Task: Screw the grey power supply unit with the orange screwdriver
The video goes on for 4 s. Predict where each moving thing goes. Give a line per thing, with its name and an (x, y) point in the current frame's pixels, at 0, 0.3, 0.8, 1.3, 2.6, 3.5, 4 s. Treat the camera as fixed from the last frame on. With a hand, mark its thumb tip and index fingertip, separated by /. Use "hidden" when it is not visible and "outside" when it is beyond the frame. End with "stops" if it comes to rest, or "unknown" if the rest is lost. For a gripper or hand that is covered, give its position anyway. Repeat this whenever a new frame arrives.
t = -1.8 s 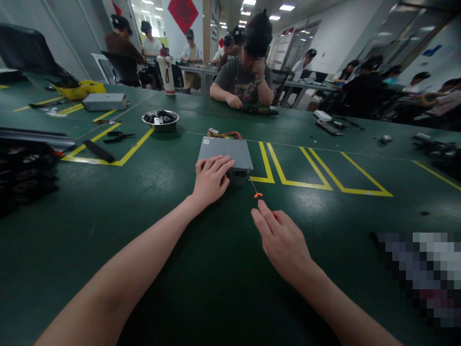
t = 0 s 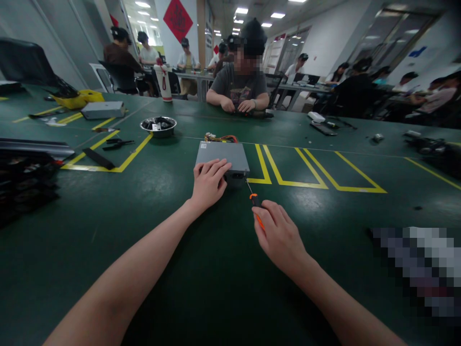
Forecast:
orange and black screwdriver: (256, 204) (258, 204) (246, 202) (244, 201) stops
right hand: (259, 219)/(252, 210) (260, 218)/(256, 210) (251, 217)/(246, 210) (243, 217)/(249, 204) (243, 219)/(237, 205) (240, 217)/(241, 205) (244, 215)/(238, 209)

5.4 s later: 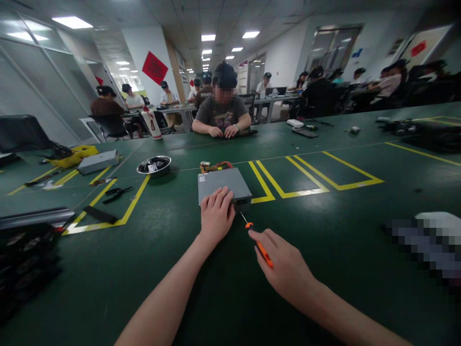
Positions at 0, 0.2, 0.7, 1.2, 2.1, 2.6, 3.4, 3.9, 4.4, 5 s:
orange and black screwdriver: (253, 234) (251, 235) (255, 234) (255, 232) (256, 233) (266, 230) (274, 226) (267, 230) (265, 226) (268, 228)
right hand: (260, 248)/(249, 235) (251, 258)/(246, 239) (260, 250)/(251, 237) (256, 249)/(254, 228) (261, 248)/(251, 233) (271, 241)/(263, 227) (276, 235)/(274, 225) (267, 247)/(263, 232) (270, 250)/(263, 243) (273, 257)/(267, 243)

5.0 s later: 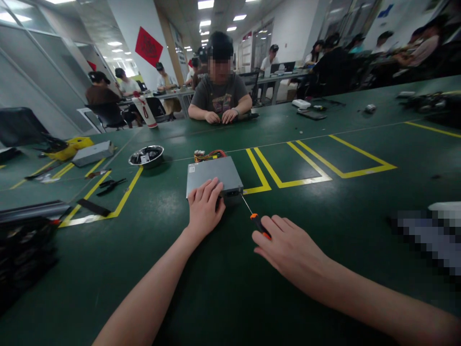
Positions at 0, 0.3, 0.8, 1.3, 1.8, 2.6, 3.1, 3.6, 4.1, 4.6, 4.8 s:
orange and black screwdriver: (258, 222) (258, 220) (257, 221) (256, 221) (259, 220) (256, 223) (256, 223) (254, 223) (244, 226) (240, 227) (240, 227)
right hand: (262, 252)/(255, 238) (264, 238)/(254, 227) (261, 235)/(257, 229) (262, 235)/(260, 235) (257, 235)/(262, 226) (265, 240)/(254, 237) (267, 240)/(256, 240) (257, 242)/(248, 230) (248, 243)/(239, 231) (236, 252)/(235, 232) (243, 244)/(238, 234)

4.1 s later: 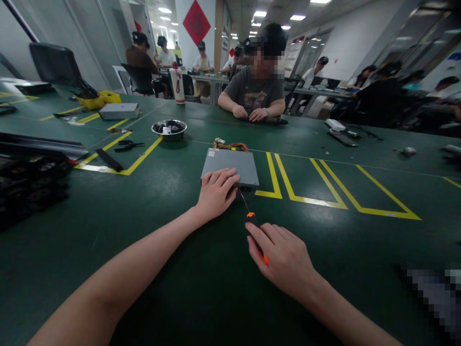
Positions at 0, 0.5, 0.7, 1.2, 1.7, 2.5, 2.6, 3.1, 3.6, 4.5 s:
left hand: (235, 189)/(239, 178) (234, 189)/(240, 178) (233, 190)/(240, 178) (233, 191)/(241, 178) (236, 196)/(243, 194) (232, 188)/(241, 178) stops
right hand: (253, 239)/(246, 226) (239, 244)/(241, 225) (247, 238)/(243, 228) (246, 239)/(244, 223) (243, 243)/(245, 226) (252, 240)/(247, 236) (251, 241)/(246, 237) (246, 244)/(239, 241) (247, 244)/(239, 242) (243, 245)/(241, 239)

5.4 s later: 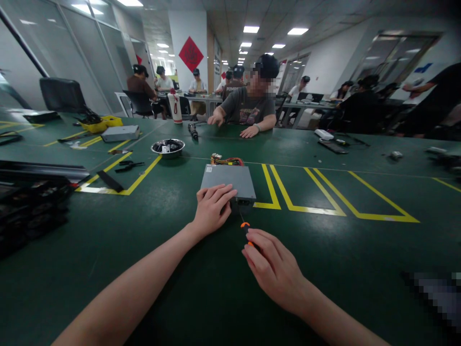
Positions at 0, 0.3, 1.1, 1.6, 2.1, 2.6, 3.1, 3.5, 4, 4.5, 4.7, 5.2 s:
orange and black screwdriver: (246, 231) (249, 231) (249, 233) (253, 229) (254, 230) (245, 238) (248, 238) (265, 241) (266, 238) stops
right hand: (252, 257)/(244, 252) (247, 258)/(241, 254) (249, 255)/(249, 245) (255, 248)/(254, 235) (249, 248)/(259, 229) (249, 255)/(243, 257) (254, 256)/(245, 256) (269, 260)/(263, 261) (270, 257)/(262, 254) (268, 256)/(262, 255) (269, 256)/(263, 254) (274, 257)/(263, 252)

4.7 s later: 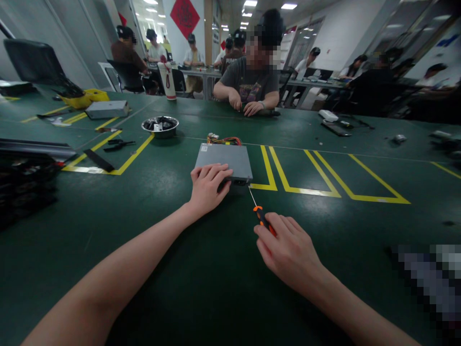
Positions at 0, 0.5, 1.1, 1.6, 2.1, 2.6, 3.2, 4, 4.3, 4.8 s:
right hand: (263, 233)/(257, 231) (268, 234)/(257, 229) (269, 232)/(263, 221) (261, 229)/(261, 208) (255, 236)/(245, 233) (262, 231)/(258, 222) (263, 224)/(273, 214) (267, 227)/(270, 219) (261, 234)/(250, 225) (268, 229)/(260, 218)

